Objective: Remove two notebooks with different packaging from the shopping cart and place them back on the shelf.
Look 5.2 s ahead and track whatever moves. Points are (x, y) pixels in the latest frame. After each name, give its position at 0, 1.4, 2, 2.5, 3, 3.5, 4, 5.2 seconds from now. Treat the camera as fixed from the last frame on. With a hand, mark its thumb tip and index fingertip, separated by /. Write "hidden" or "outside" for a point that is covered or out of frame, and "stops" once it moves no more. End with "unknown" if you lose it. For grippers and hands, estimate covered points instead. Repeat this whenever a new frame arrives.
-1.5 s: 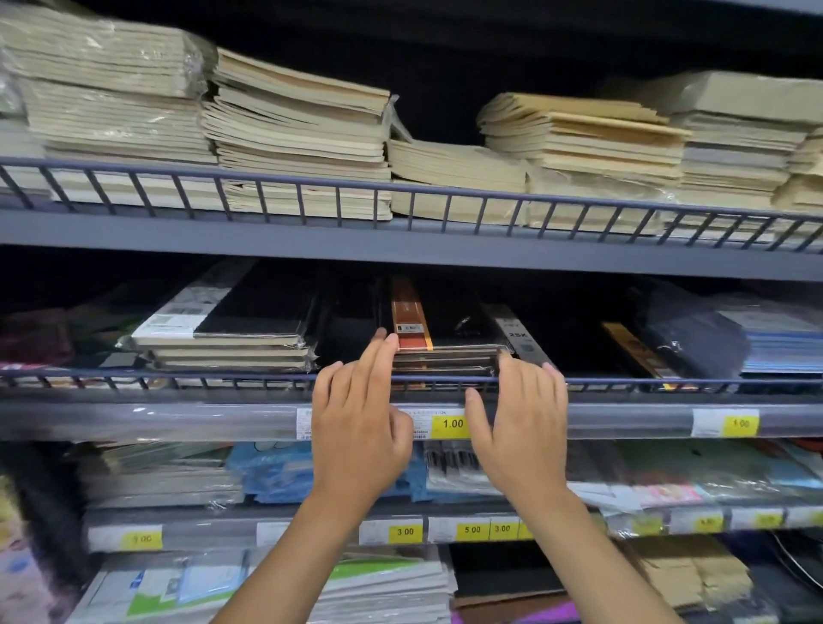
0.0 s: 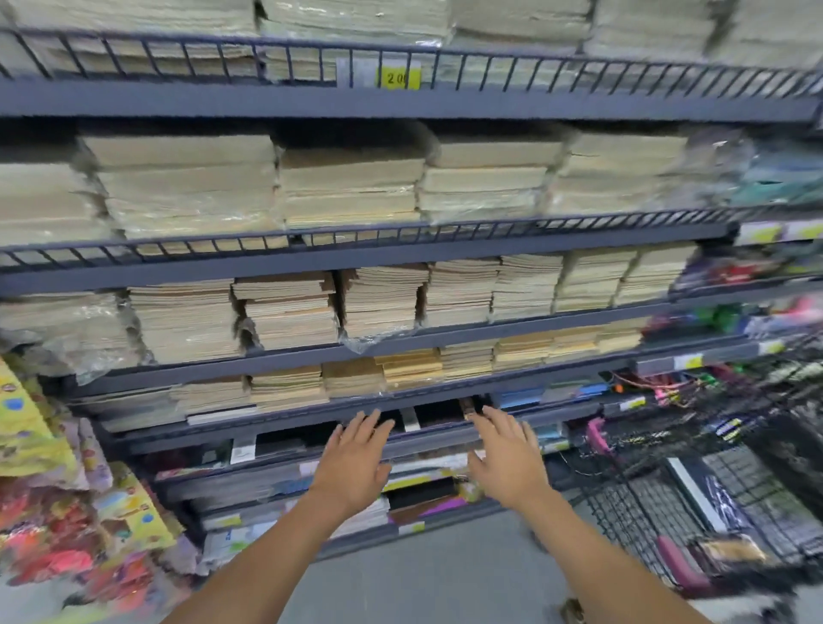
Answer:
black notebook with white label: (701, 493) (701, 493) (701, 493) (701, 493) (708, 492) (683, 469) (662, 515) (711, 420)
black notebook with orange label: (729, 552) (729, 552) (729, 552) (729, 552) (729, 552) (729, 552) (733, 557) (770, 405)
left hand: (389, 456)/(390, 412) (801, 484)/(789, 444) (765, 478)/(742, 446) (720, 492)/(696, 490) (714, 484)/(704, 485) (692, 460)/(685, 453) (668, 503)/(664, 503) (722, 414)/(713, 402)
right hand: (470, 449)/(472, 411) outside outside/(821, 453) (781, 479)/(766, 461) (773, 465)/(762, 454) (774, 489)/(762, 478) (757, 541)/(729, 524) (813, 416)/(802, 411)

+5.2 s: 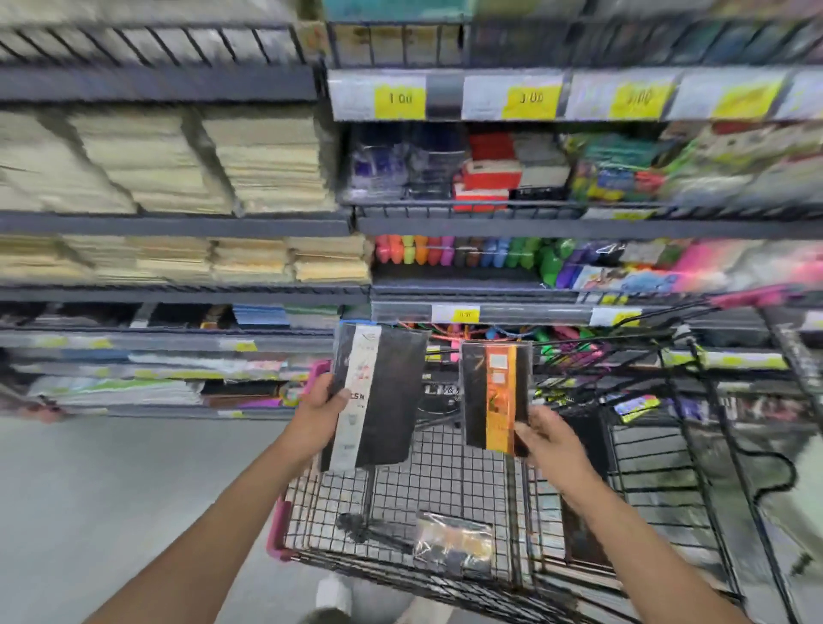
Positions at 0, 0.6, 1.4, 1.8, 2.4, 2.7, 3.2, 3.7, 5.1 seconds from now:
black notebook with white label: (375, 396) (171, 418) outside outside outside outside outside (81, 349) (165, 296)
black notebook with orange label: (496, 398) (344, 365) outside outside outside (17, 316) (84, 303) (189, 325) (216, 343)
left hand: (346, 393)/(351, 375) (127, 452)/(130, 418) outside outside outside outside outside (59, 366)/(60, 342) (143, 287)/(148, 285)
right hand: (520, 427)/(511, 417) (367, 396)/(355, 378) outside outside outside (21, 347)/(13, 329) (73, 326)/(94, 311) (190, 346)/(193, 331) (227, 362)/(225, 350)

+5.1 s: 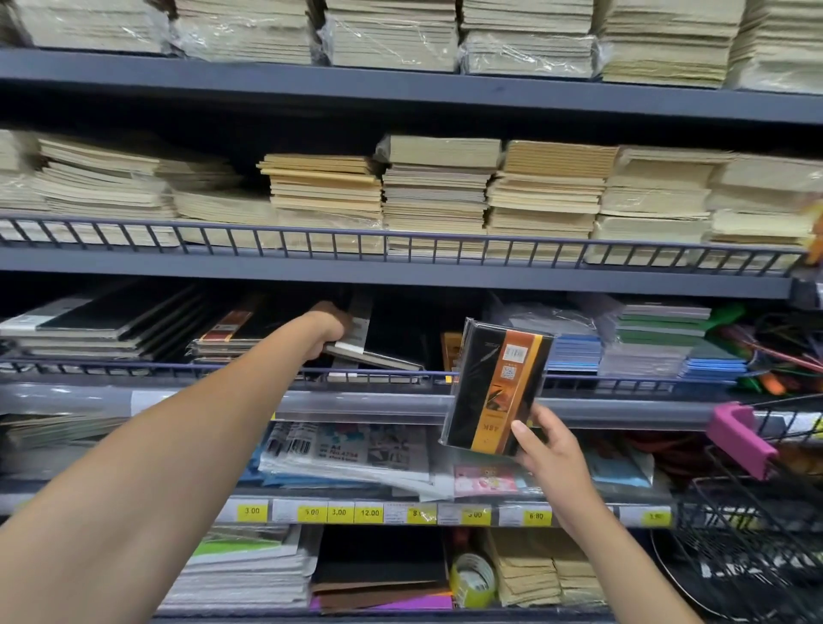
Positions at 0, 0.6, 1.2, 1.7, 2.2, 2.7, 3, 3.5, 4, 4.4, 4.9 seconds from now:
black notebook with orange label: (496, 389) (497, 388) (477, 413) (484, 380) (465, 386) (465, 361) (462, 338) (450, 340) (452, 335) (458, 345) (458, 345)
left hand: (352, 321)/(347, 327) (348, 342)/(351, 322) (472, 391)/(474, 379) (452, 387)/(452, 383) (467, 416)/(463, 395) (423, 374)/(428, 373) (363, 408)/(377, 364) (358, 417)/(376, 361) (358, 416)/(376, 359) (380, 393)/(375, 360) (378, 397)/(378, 363)
right hand: (515, 425)/(507, 403) (518, 419)/(511, 399) (519, 394)/(503, 382) (551, 378)/(558, 331) (453, 462)/(467, 384) (460, 412)/(469, 361) (454, 330)/(460, 317) (424, 351)/(441, 348) (438, 349)/(446, 351) (453, 398)/(454, 369) (454, 397)/(456, 372)

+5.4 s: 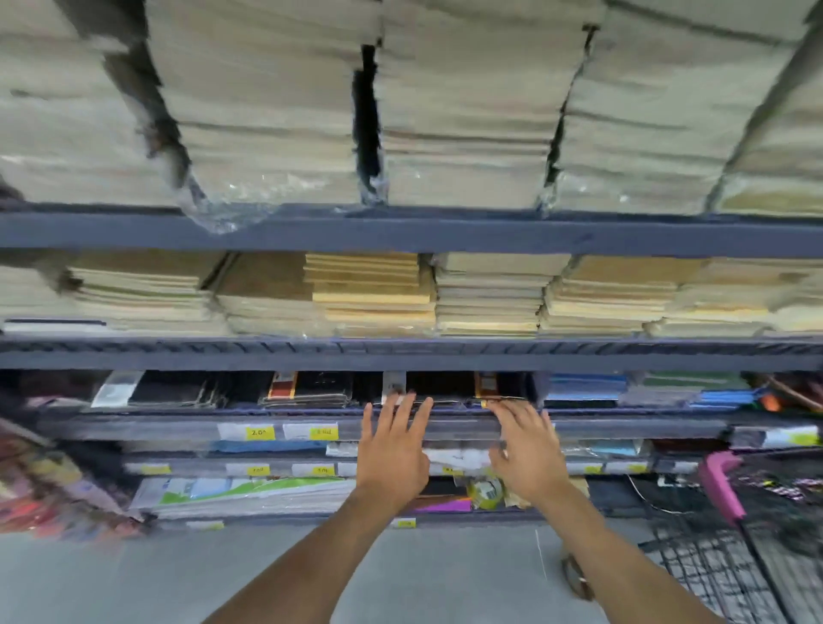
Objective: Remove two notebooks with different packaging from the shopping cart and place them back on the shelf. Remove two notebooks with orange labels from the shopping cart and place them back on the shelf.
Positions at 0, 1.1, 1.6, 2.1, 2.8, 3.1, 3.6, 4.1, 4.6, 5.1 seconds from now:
black notebook with orange label: hidden outside outside outside outside outside outside outside (816, 601) outside
left hand: (420, 446)/(424, 393) outside outside outside outside outside outside outside outside outside
right hand: (496, 445)/(489, 405) outside outside outside outside outside outside outside outside outside

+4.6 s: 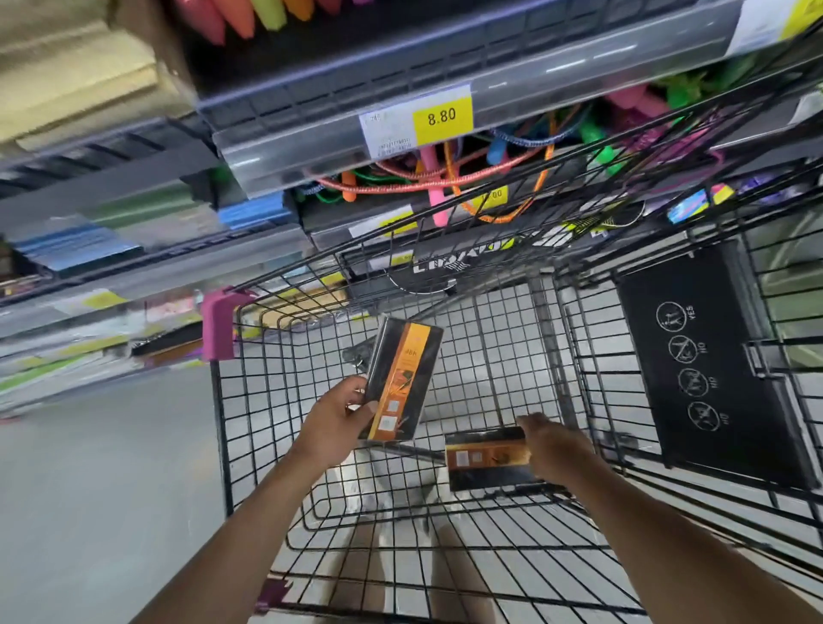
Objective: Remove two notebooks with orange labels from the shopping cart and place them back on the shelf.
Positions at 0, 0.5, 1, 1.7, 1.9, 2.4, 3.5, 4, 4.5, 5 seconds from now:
black notebook with orange label: (401, 380) (407, 378) (410, 364) (208, 407) (37, 502) outside outside outside outside outside
black notebook with orange label: (494, 459) (499, 472) (532, 387) (333, 453) outside hidden hidden hidden outside outside
left hand: (376, 400)/(384, 390) (382, 403)/(386, 394) (375, 406)/(378, 393) (112, 507)/(121, 471) outside outside outside outside outside outside
right hand: (531, 458)/(521, 416) (532, 460)/(536, 443) (569, 381)/(565, 359) (423, 240)/(420, 241) (172, 450)/(137, 362) unknown

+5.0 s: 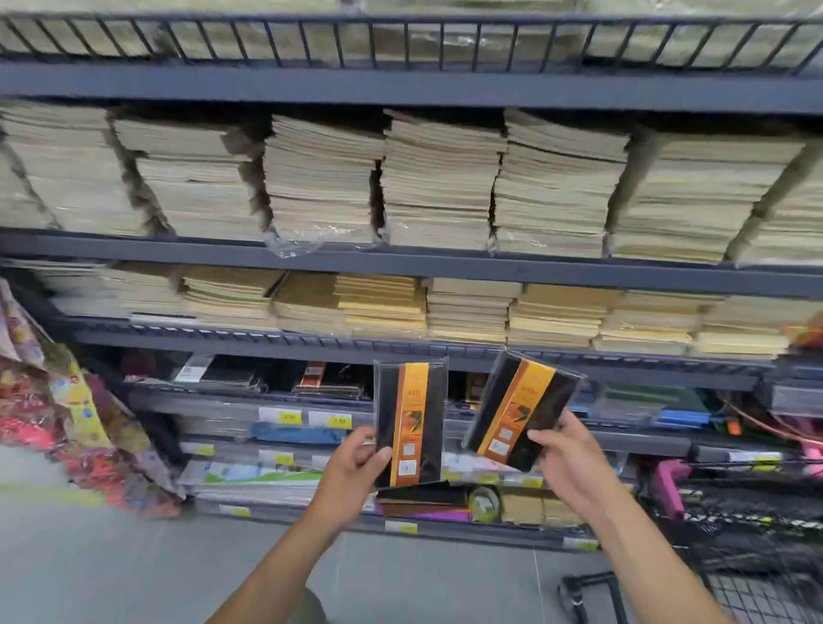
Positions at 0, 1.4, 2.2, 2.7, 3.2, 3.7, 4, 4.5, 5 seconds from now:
black notebook with orange label: (410, 423) (411, 410) (415, 416) (470, 394) (483, 377) stops
black notebook with orange label: (521, 412) (487, 360) (483, 382) hidden hidden hidden hidden hidden hidden
left hand: (390, 445)/(389, 433) (400, 429)/(403, 419) (404, 433)/(407, 424) (455, 401)/(453, 408) (462, 376)/(461, 375) (463, 391)/(459, 377) (454, 412)/(458, 386) (452, 412)/(461, 381) (455, 410)/(463, 376)
right hand: (530, 439)/(526, 406) (493, 356)/(493, 347) (490, 374)/(483, 369) (504, 429)/(514, 414) (504, 432)/(514, 416) (501, 438)/(513, 415) (498, 418)/(505, 392) (497, 406)/(493, 385) (500, 410)/(495, 389)

